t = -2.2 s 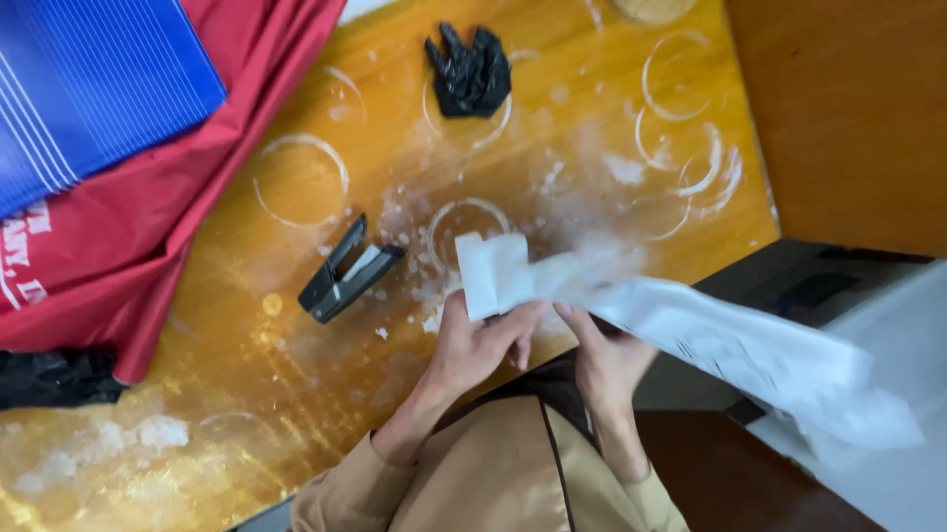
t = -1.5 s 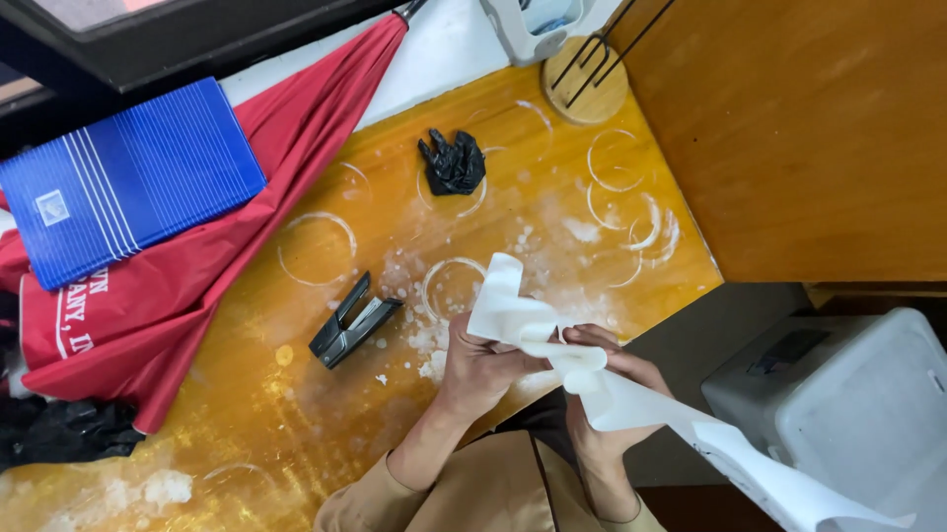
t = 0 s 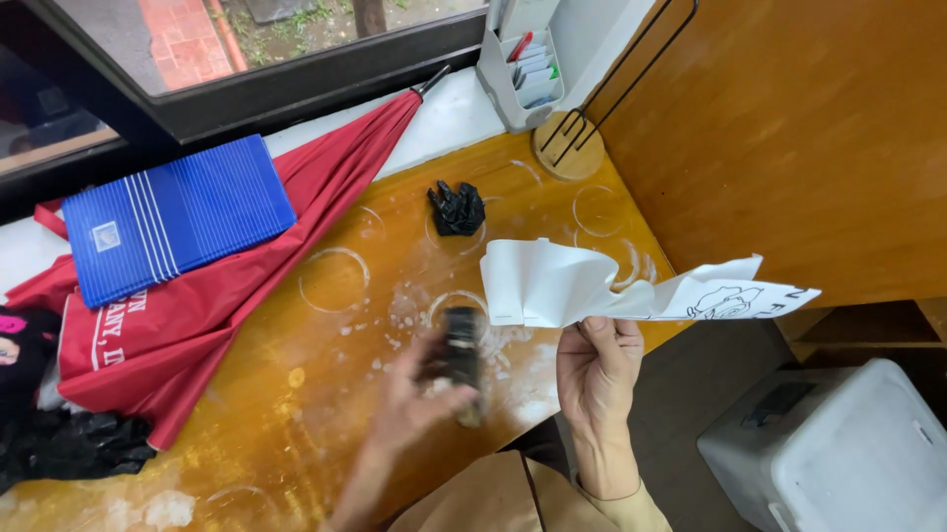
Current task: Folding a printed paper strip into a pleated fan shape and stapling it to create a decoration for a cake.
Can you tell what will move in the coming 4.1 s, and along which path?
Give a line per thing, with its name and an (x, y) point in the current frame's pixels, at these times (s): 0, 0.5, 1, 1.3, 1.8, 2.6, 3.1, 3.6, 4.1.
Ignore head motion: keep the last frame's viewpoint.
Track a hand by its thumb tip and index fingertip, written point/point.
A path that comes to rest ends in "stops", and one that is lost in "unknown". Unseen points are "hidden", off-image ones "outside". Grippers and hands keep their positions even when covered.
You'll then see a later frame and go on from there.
white paper strip with rose print: (629, 296) (664, 334) (660, 359) (660, 366) (659, 375) (655, 386) (639, 357) (664, 326) (642, 322)
black stapler: (459, 359) (553, 391) (567, 382) (569, 378) (570, 385) (566, 391) (547, 371) (513, 364) (413, 347)
left hand: (474, 393)/(460, 337) (577, 420)/(551, 338) (585, 419)/(550, 349) (587, 413)/(557, 349) (589, 420)/(560, 365) (579, 424)/(557, 353) (563, 399)/(524, 377) (537, 393)/(516, 324) (527, 353)/(513, 330)
right hand: (589, 311)/(605, 286) (599, 333)/(613, 318) (600, 351)/(608, 361) (589, 352)/(603, 357) (593, 357)/(610, 369) (602, 370)/(631, 359) (588, 352)/(592, 351) (601, 318)/(624, 289) (579, 315)/(599, 297)

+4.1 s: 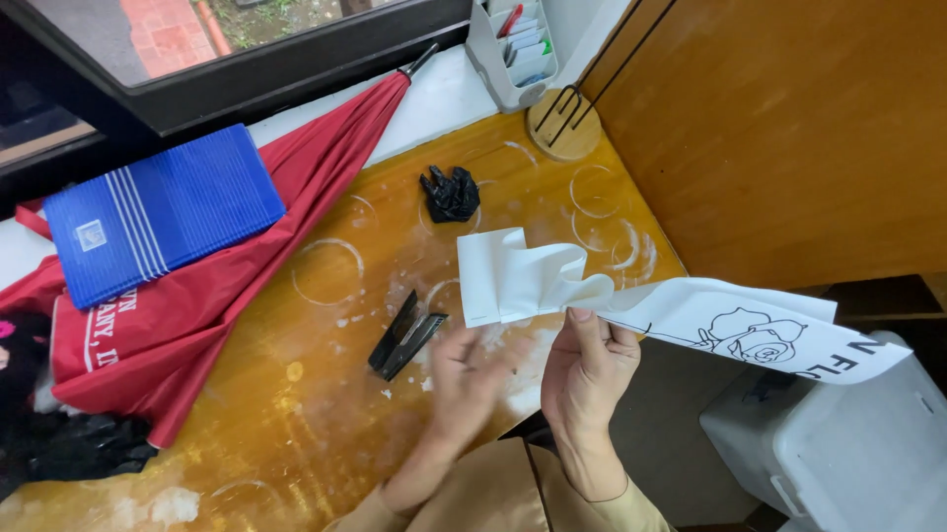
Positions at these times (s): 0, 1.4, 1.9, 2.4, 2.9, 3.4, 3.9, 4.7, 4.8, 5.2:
white paper strip with rose print: (644, 307) (623, 392) (621, 372) (652, 327) (657, 325) (666, 315) (665, 329) (664, 372) (663, 367) (629, 358)
black stapler: (404, 340) (404, 340) (404, 340) (404, 340) (404, 340) (419, 328) (530, 356) (553, 381) (552, 382) (551, 390)
left hand: (525, 343)/(511, 319) (566, 367)/(563, 343) (566, 347)/(507, 369) (570, 316)/(547, 334) (563, 313)/(521, 353) (430, 356)/(391, 304) (532, 395)/(524, 312) (562, 413)/(537, 364) (562, 415)/(536, 376) (560, 420)/(535, 377)
right hand: (579, 302)/(598, 283) (564, 358)/(583, 359) (576, 353)/(581, 345) (585, 315)/(617, 283) (572, 306)/(602, 282) (585, 297)/(593, 273) (589, 310)/(601, 286) (587, 336)/(597, 335) (588, 333)/(606, 341) (578, 351)/(591, 361)

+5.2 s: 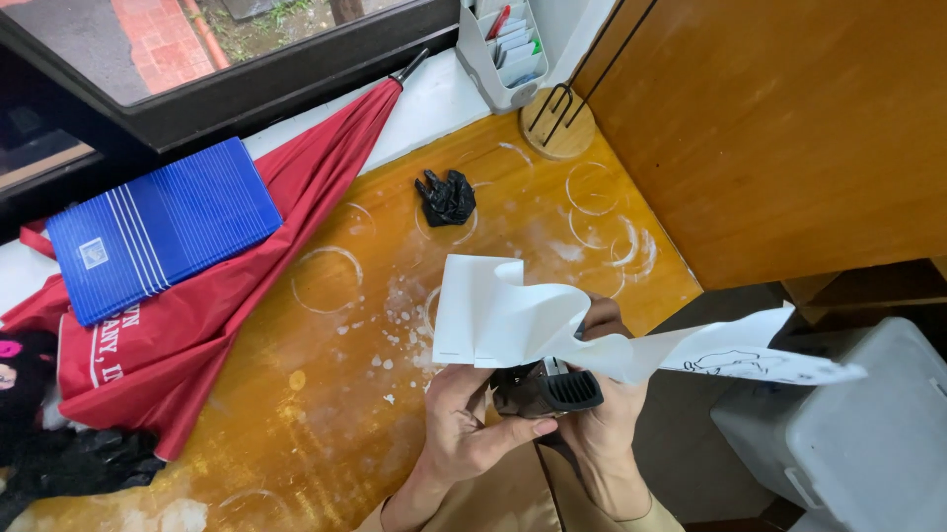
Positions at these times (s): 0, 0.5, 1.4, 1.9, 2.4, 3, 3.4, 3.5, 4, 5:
white paper strip with rose print: (621, 355) (616, 378) (625, 294) (614, 321) (598, 335) (593, 297) (549, 300) (545, 306) (522, 315) (512, 340)
black stapler: (545, 390) (534, 397) (441, 344) (383, 349) stops
left hand: (554, 420)/(528, 378) (545, 426)/(517, 390) (450, 373)/(423, 313) (484, 344)/(494, 318) (492, 329)/(486, 309) (546, 286)/(532, 289) (512, 286)/(510, 295) (505, 290)/(504, 298) (526, 276)/(526, 276) (504, 327)/(508, 320)
right hand: (570, 350)/(584, 360) (588, 389)/(573, 344) (590, 291)/(597, 252) (577, 317)/(590, 298) (562, 325)/(576, 304) (549, 291)/(551, 308) (596, 325)/(593, 336) (593, 341)/(593, 351) (576, 338)/(592, 327) (527, 315)/(522, 304)

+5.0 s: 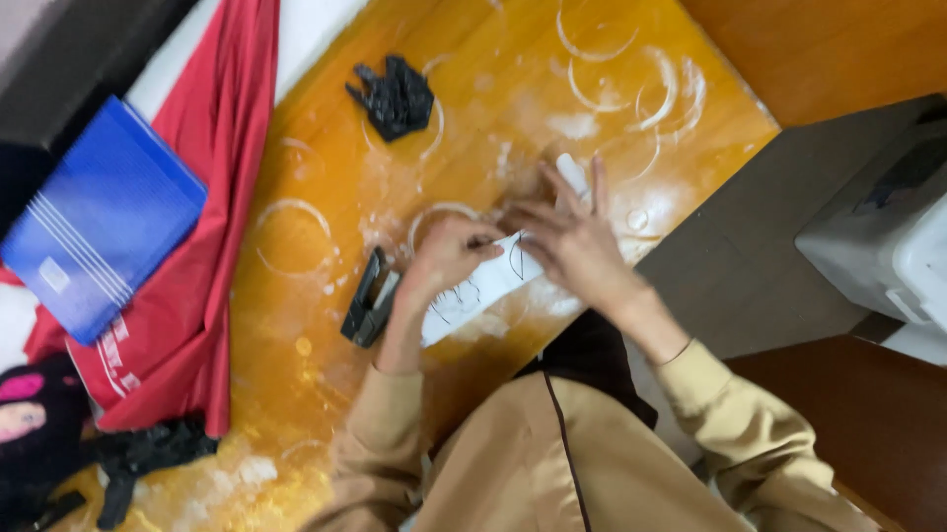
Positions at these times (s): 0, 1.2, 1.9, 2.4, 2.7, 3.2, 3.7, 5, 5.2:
white paper strip with rose print: (511, 266) (509, 240) (511, 237) (509, 222) (506, 223) (498, 223) (510, 217) (501, 216) (501, 216)
left hand: (501, 248)/(506, 238) (511, 217)/(500, 213) (517, 234)/(504, 236) (519, 218)/(511, 209) (511, 225)/(503, 212) (508, 208)/(503, 195) (513, 224)/(502, 200) (472, 204)/(467, 190) (451, 215)/(465, 206)
right hand: (519, 235)/(510, 224) (529, 256)/(505, 250) (540, 265)/(507, 250) stops

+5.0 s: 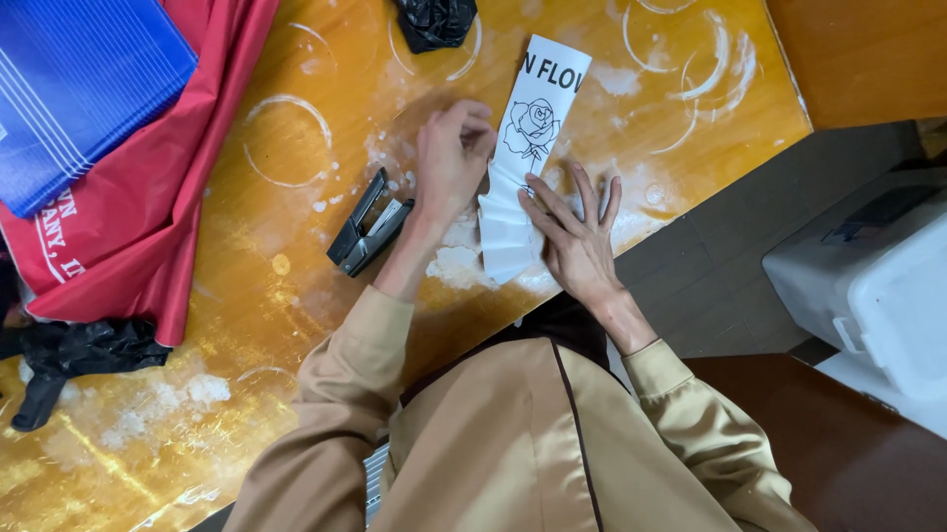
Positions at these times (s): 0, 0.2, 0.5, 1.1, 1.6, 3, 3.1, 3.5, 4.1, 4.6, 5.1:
white paper strip with rose print: (525, 160) (524, 159) (528, 157) (521, 158) (518, 158) (529, 178) (529, 180) (528, 179) (582, 104) (671, 66) outside
black stapler: (367, 228) (367, 228) (367, 228) (367, 228) (367, 228) (367, 228) (367, 228) (367, 228) (379, 207) (377, 215) (373, 185)
left hand: (495, 142)/(494, 124) (473, 148)/(491, 139) (503, 190)/(523, 184) (524, 190)/(525, 188) (525, 197)/(522, 197) (514, 188)/(495, 168) (513, 190)/(494, 171) (512, 200)/(497, 182) (404, 203)/(364, 159) (364, 223)/(334, 201) (390, 215)/(354, 183)
right hand: (555, 216)/(518, 193) (552, 217)/(518, 194) (550, 218)/(517, 196) (548, 217)/(518, 203) (537, 203)/(539, 191) (532, 202)/(544, 209) (534, 204)/(544, 214) (526, 206)/(529, 207) (575, 166)/(577, 163) (665, 78)/(651, 55) (608, 105)/(607, 93)

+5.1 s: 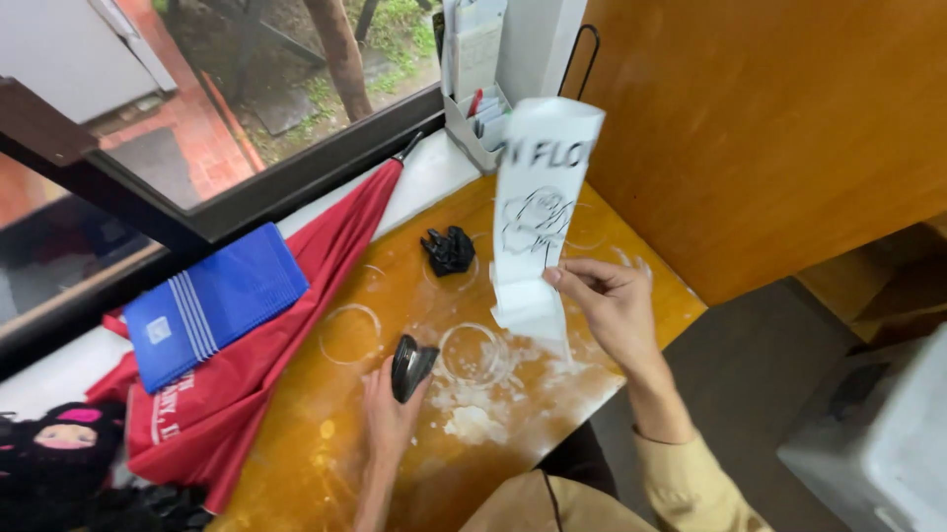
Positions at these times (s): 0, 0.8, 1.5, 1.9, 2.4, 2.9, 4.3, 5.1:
white paper strip with rose print: (533, 236) (535, 407) (530, 412) (555, 391) (588, 354) (579, 372) (580, 328) (595, 400)
black stapler: (411, 366) (456, 327) (484, 375) (484, 375) (484, 375) (484, 375) (457, 366) (516, 430)
left hand: (425, 383)/(400, 362) (467, 354)/(434, 319) (537, 388)/(532, 374) (534, 366)/(531, 351) (557, 384)/(557, 380) (541, 370)/(541, 367) (477, 369)/(476, 339) (567, 481)/(539, 375)
right hand: (551, 277)/(551, 274) (561, 366)/(554, 360) (543, 379)/(530, 377) (547, 356)/(525, 331) (567, 422)/(572, 351) (571, 360)/(590, 367) (549, 337)/(574, 308) (593, 383)/(605, 357)

